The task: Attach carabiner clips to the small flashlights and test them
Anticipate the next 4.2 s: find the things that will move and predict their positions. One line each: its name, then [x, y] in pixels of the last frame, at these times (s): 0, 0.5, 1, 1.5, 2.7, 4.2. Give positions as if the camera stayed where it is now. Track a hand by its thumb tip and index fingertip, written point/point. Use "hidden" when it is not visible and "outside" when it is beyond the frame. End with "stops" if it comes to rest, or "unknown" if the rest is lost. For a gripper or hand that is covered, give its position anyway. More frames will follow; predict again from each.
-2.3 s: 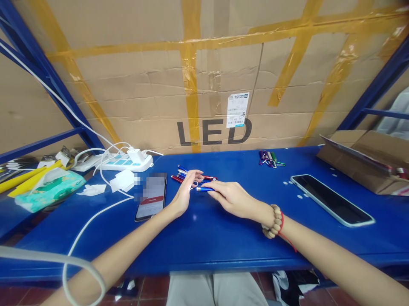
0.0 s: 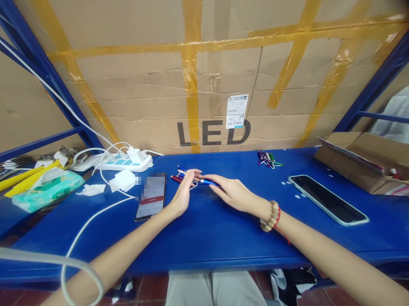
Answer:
red mini flashlight: [206, 178] [206, 178] [202, 178] [210, 177] [210, 193] [209, 193]
left hand: [192, 171]/[203, 173] [186, 166]/[194, 169] [170, 159]/[178, 160] [190, 167]/[196, 167] [194, 170]/[206, 173] [194, 171]/[205, 173]
right hand: [211, 188]/[201, 179] [254, 158]/[253, 158] [193, 169]/[198, 167] [209, 177]/[207, 178] [208, 199]/[203, 196] [207, 200]/[201, 194]

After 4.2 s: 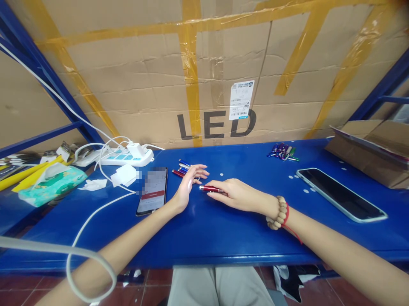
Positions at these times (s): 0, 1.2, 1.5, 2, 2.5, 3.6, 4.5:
red mini flashlight: [210, 189] [212, 190] [211, 189] [210, 188] [249, 154] hidden hidden
blue mini flashlight: hidden hidden hidden hidden hidden [199, 163] [211, 184]
left hand: [194, 165]/[207, 168] [193, 165]/[206, 168] [192, 164]/[204, 167] [193, 164]/[205, 167] [191, 162]/[201, 165] [171, 153]/[180, 154] [200, 168]/[208, 170]
right hand: [208, 195]/[202, 189] [210, 196]/[205, 192] [210, 194]/[202, 187] [210, 194]/[201, 188] [249, 158]/[246, 156] [200, 164]/[202, 164] [213, 188]/[202, 185]

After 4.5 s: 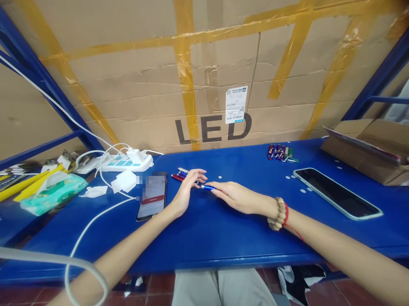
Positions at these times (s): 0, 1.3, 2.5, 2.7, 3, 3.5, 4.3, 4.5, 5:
silver mini flashlight: hidden hidden hidden hidden hidden hidden [192, 177] [192, 177] [185, 172]
left hand: [198, 172]/[206, 173] [194, 170]/[204, 172] [194, 170]/[205, 172] [194, 170]/[205, 172] [194, 170]/[205, 173] [191, 168]/[200, 170] [171, 159]/[179, 160] [160, 156]/[169, 155] [163, 156]/[172, 155]
right hand: [212, 191]/[201, 188] [211, 198]/[201, 190] stops

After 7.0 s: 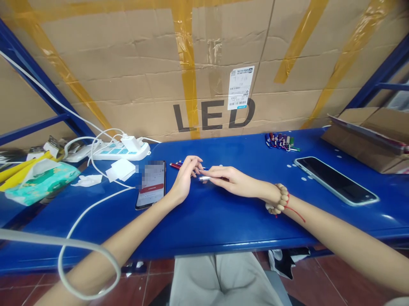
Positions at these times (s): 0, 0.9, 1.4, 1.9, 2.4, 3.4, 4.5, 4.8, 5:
blue mini flashlight: hidden hidden hidden hidden hidden hidden [192, 168] [188, 166] [204, 161]
left hand: [197, 159]/[202, 162] [194, 156]/[202, 161] [194, 156]/[203, 161] [194, 156]/[203, 161] [194, 157]/[204, 162] [194, 157]/[204, 162] [172, 143]/[181, 147] [169, 143]/[178, 146] [180, 147]/[188, 150]
right hand: [210, 180]/[194, 174] [210, 179]/[193, 173] [209, 182]/[195, 177] [210, 180]/[193, 174] [208, 185]/[194, 177] [210, 183]/[195, 178] [223, 144]/[221, 143] [190, 164]/[192, 164] [205, 163]/[206, 161]

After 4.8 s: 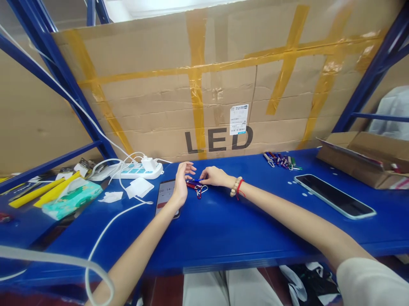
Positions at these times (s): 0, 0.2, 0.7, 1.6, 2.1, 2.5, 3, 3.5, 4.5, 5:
blue mini flashlight: [201, 183] [214, 178] [227, 182] [222, 189] [221, 190] [221, 190] [220, 190] [220, 189] [219, 189] [224, 180]
left hand: [186, 163]/[193, 166] [195, 167]/[200, 169] [217, 182]/[215, 185] [201, 173]/[208, 176] [201, 173]/[208, 176] [201, 173]/[208, 176] [201, 173]/[208, 176] [202, 174]/[209, 176] [201, 173]/[208, 176] [197, 171]/[203, 174]
right hand: [200, 182]/[201, 182] [214, 180]/[214, 179] [220, 187]/[212, 184] [218, 194]/[210, 193] [217, 195]/[208, 195] [217, 196]/[209, 195] [217, 195]/[208, 195] [217, 195]/[208, 194] [218, 193]/[209, 191] [224, 183]/[219, 176]

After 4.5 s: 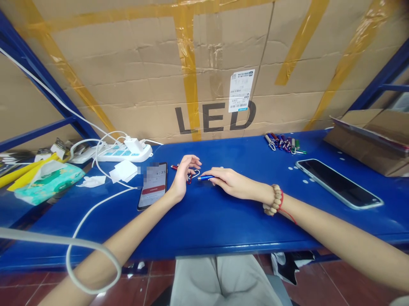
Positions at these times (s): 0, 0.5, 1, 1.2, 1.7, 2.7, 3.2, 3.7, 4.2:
blue mini flashlight: [206, 178] [216, 166] hidden hidden hidden hidden hidden hidden hidden
purple mini flashlight: [190, 178] [190, 178] [190, 178] [190, 178] [199, 161] [211, 188] [216, 174] [215, 175] [214, 180]
left hand: [190, 157]/[198, 160] [185, 155]/[193, 157] [157, 140]/[166, 141] [164, 143]/[173, 146] [187, 155]/[193, 158] [205, 167]/[209, 169] [211, 172]/[212, 169] [207, 167]/[209, 165] [197, 159]/[206, 164]
right hand: [209, 179]/[198, 177] [217, 168]/[212, 160] [261, 140]/[258, 140] [219, 148]/[219, 148] [199, 164]/[198, 164] [211, 187]/[204, 186] [213, 177]/[208, 173] [214, 179]/[205, 175] [213, 182]/[205, 181]

